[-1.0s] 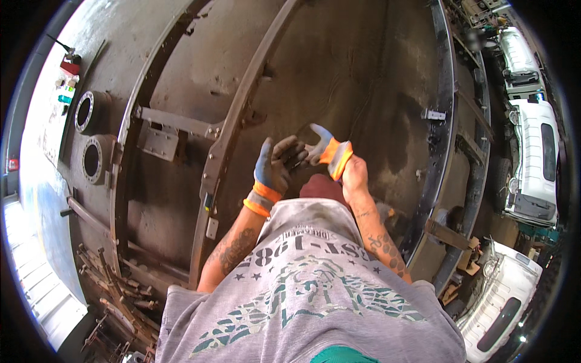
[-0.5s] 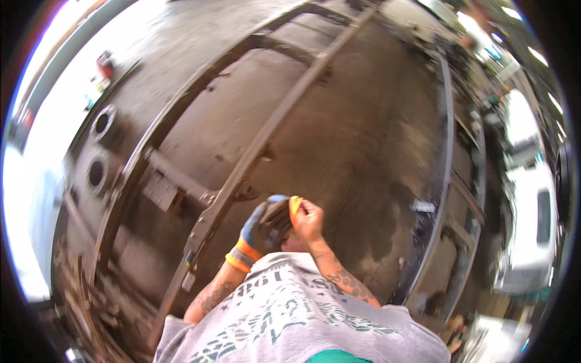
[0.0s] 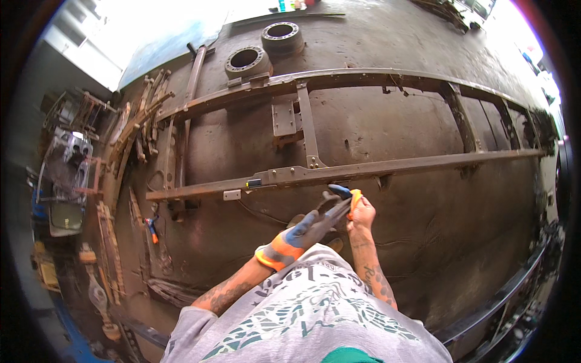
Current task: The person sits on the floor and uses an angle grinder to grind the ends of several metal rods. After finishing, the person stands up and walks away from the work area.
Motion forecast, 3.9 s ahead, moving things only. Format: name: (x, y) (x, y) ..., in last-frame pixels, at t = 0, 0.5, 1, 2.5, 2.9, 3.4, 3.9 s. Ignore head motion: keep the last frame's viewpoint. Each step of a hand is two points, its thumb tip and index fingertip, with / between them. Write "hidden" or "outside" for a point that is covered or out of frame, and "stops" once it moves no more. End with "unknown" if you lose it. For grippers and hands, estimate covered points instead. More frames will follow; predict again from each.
grey and blue work glove with orange cuff: (348, 194) (355, 182) (356, 208) (302, 165) (302, 165) hidden hidden
grey and blue work glove with orange cuff: (300, 236) (314, 202) (309, 179) (310, 170) (310, 170) (310, 170) hidden
small black and green device: (253, 183) (253, 183) (253, 183) (263, 171) (256, 181) (329, 207) (483, 258)
left hand: (317, 213)/(341, 210) (264, 219)/(287, 210) (333, 198)/(326, 188) (259, 185)/(257, 179) (243, 190)/(246, 182) (268, 206)/(271, 201) (430, 247)/(434, 245)
right hand: (359, 191)/(352, 191) (358, 175)/(352, 180) (363, 201)/(356, 200) (314, 238)/(314, 239) (316, 260)/(317, 262) (315, 309)/(304, 307) (443, 263)/(455, 249)

